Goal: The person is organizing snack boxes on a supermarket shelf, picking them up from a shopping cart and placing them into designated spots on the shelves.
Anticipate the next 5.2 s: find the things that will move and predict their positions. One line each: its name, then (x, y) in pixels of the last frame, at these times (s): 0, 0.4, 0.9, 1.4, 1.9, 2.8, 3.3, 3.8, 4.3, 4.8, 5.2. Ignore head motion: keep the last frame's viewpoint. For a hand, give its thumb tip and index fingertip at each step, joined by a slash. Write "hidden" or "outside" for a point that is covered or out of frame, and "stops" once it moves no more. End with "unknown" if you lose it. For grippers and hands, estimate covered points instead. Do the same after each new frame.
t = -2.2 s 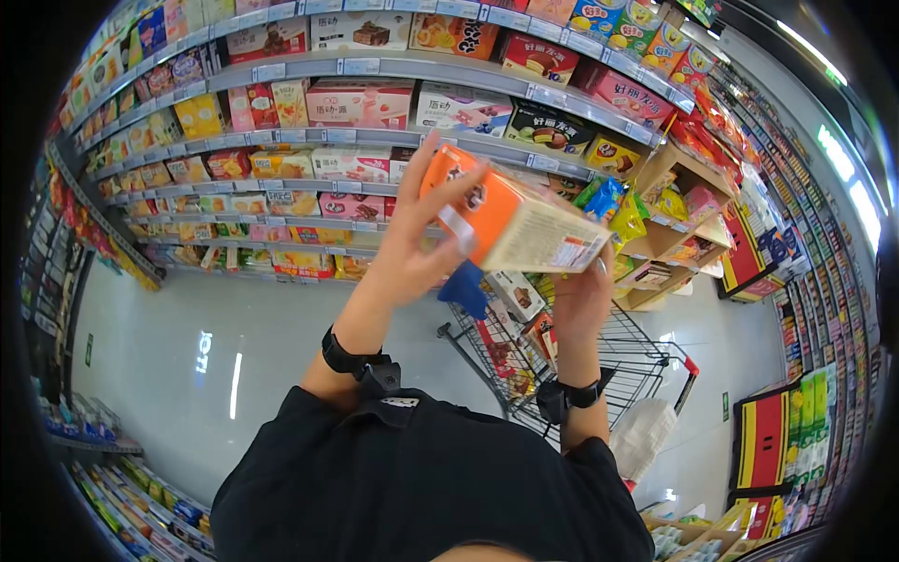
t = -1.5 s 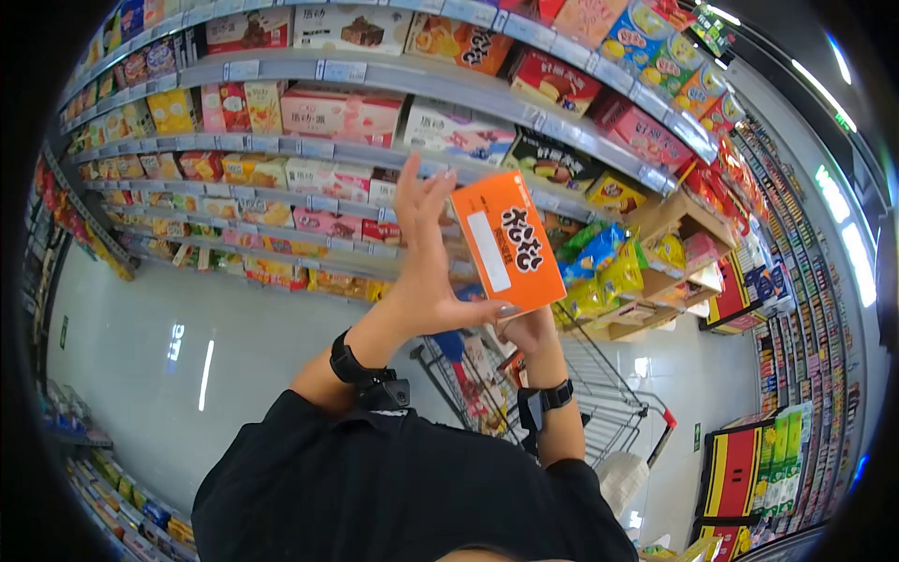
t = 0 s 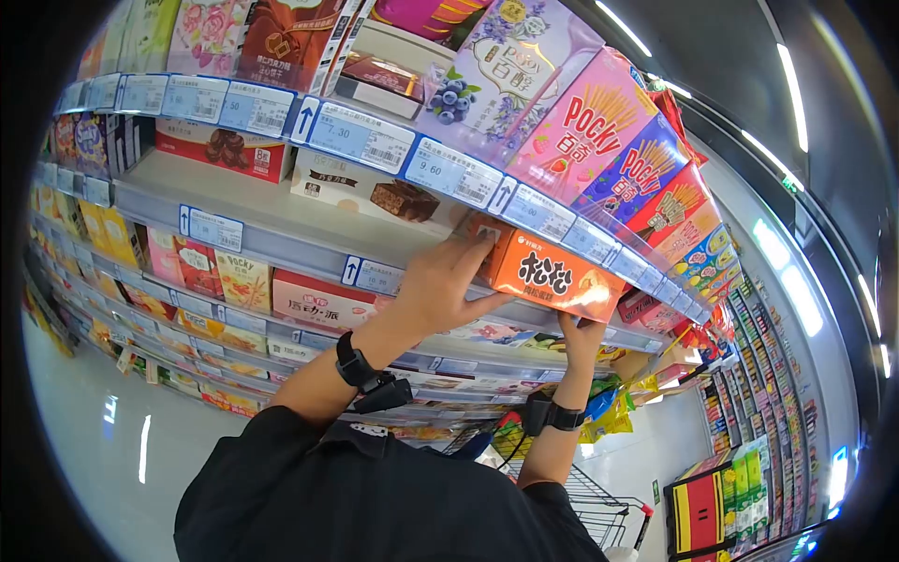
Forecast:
orange and cream cake box: (551, 275) (549, 266) (552, 264) (548, 265) (548, 244) (524, 254) (519, 249) (515, 246) stops
left hand: (504, 296)/(492, 235) (506, 272)/(487, 219) (513, 276)/(483, 217) (510, 289)/(494, 219) (514, 267)/(491, 208) (497, 284)/(501, 223) (502, 285)/(505, 233) (507, 285)/(501, 230) (518, 292)/(518, 232) stops
right hand: (558, 308)/(591, 282) (563, 302)/(578, 284) (565, 298)/(578, 283) (585, 300)/(604, 277) (576, 278)/(592, 265) (571, 263)/(587, 267) (562, 269)/(575, 274) (568, 266)/(570, 267) stops

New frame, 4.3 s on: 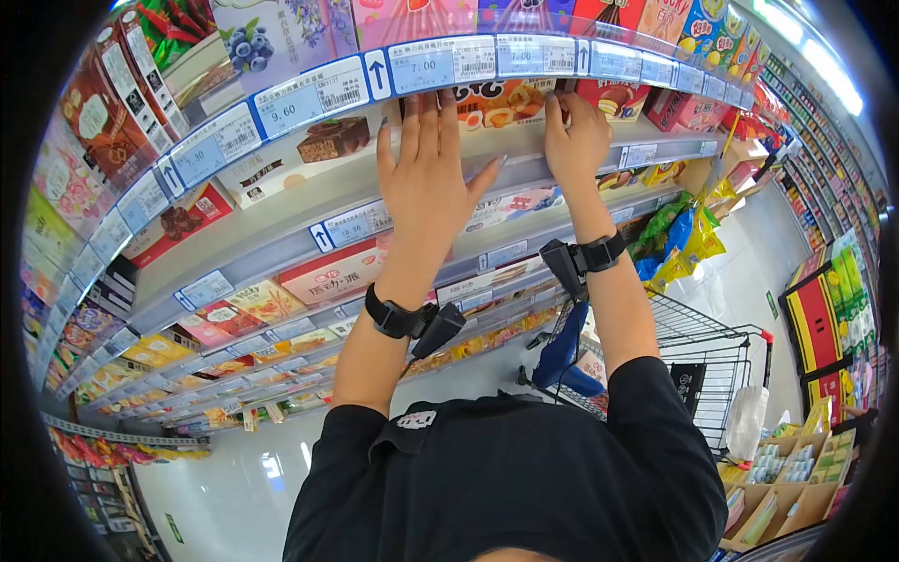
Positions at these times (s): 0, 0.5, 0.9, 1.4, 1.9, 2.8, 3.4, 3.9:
red and white chocolate pie box: hidden hidden hidden hidden hidden (643, 386) (613, 376) (640, 366)
left hand: (495, 156)/(448, 95) (494, 151)/(448, 95) (495, 150)/(454, 93) (495, 154)/(461, 101) (579, 313)/(584, 317) (646, 384)/(630, 386) (608, 359)/(603, 357) (631, 354)/(609, 349)
right hand: (551, 101)/(554, 101) (549, 101)/(550, 93) (545, 102)/(548, 98) (549, 119)/(550, 103) (584, 353)/(583, 334) (664, 407)/(658, 405) (630, 388)/(622, 395) (662, 377)/(649, 385)

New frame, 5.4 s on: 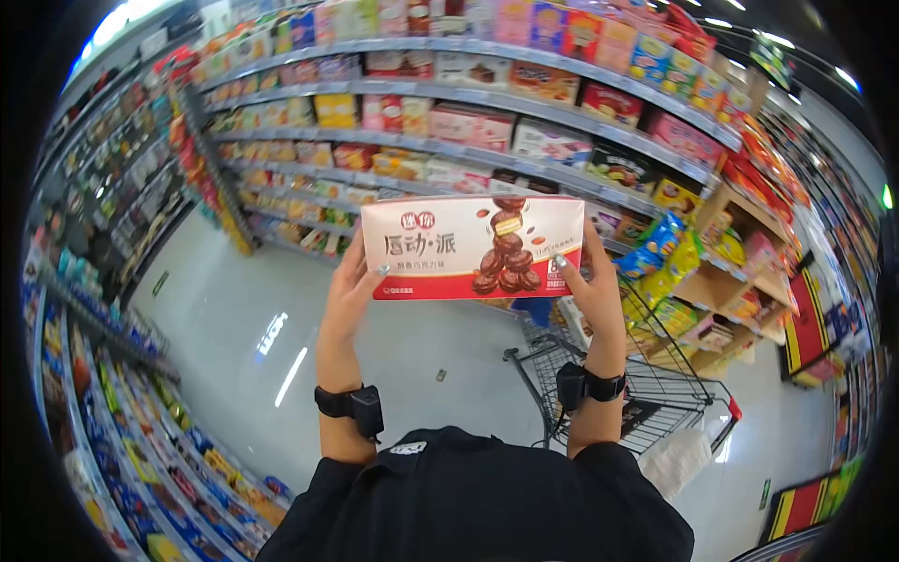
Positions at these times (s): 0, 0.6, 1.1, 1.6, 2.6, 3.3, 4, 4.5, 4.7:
red and white chocolate pie box: (473, 247) (402, 255) (384, 281) (380, 292) (287, 252) (470, 158) (496, 133) (430, 94) (395, 75)
left hand: (385, 267)/(368, 221) (335, 281)/(327, 219) (313, 272)/(313, 223) (277, 287)/(298, 251) (220, 268)/(237, 243) (391, 153)/(413, 147) (459, 132)/(451, 118) (389, 105)/(382, 81) (362, 94)/(354, 74)
right hand: (559, 264)/(579, 217) (486, 264)/(467, 264) (465, 306)/(434, 310) (516, 314)/(486, 285) (348, 280)/(365, 225) (539, 179)/(539, 174) (534, 152)/(553, 138) (464, 110)/(478, 97) (434, 77)/(451, 70)

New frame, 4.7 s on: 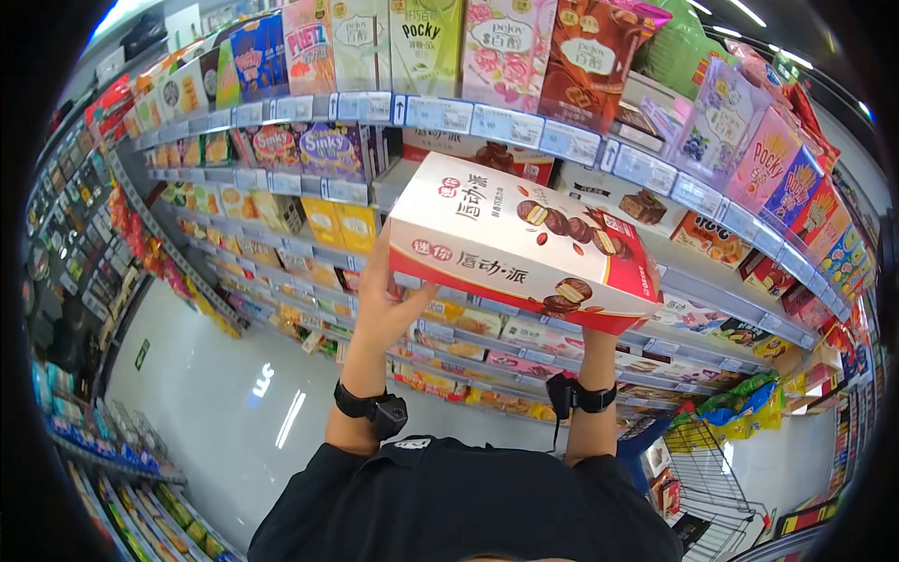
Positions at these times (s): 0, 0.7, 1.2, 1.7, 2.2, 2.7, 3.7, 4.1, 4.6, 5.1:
red and white chocolate pie box: (523, 242) (467, 186) (470, 172) (470, 163) (468, 163) (469, 162) (479, 162) (471, 165) stops
left hand: (433, 285)/(403, 219) (403, 206)/(372, 166) (407, 179)/(387, 155) (408, 167)/(375, 134) (422, 171)/(374, 124) (420, 168)/(373, 125) (431, 170)/(393, 126) (426, 156)/(389, 119) (416, 152)/(381, 126) (417, 153)/(376, 121)
right hand: (617, 271)/(644, 248) (525, 216)/(574, 179) (529, 210)/(574, 173) (536, 196)/(579, 163) (537, 202)/(574, 158) (538, 200)/(575, 155) (553, 194)/(573, 162) (558, 175)/(566, 166) stops

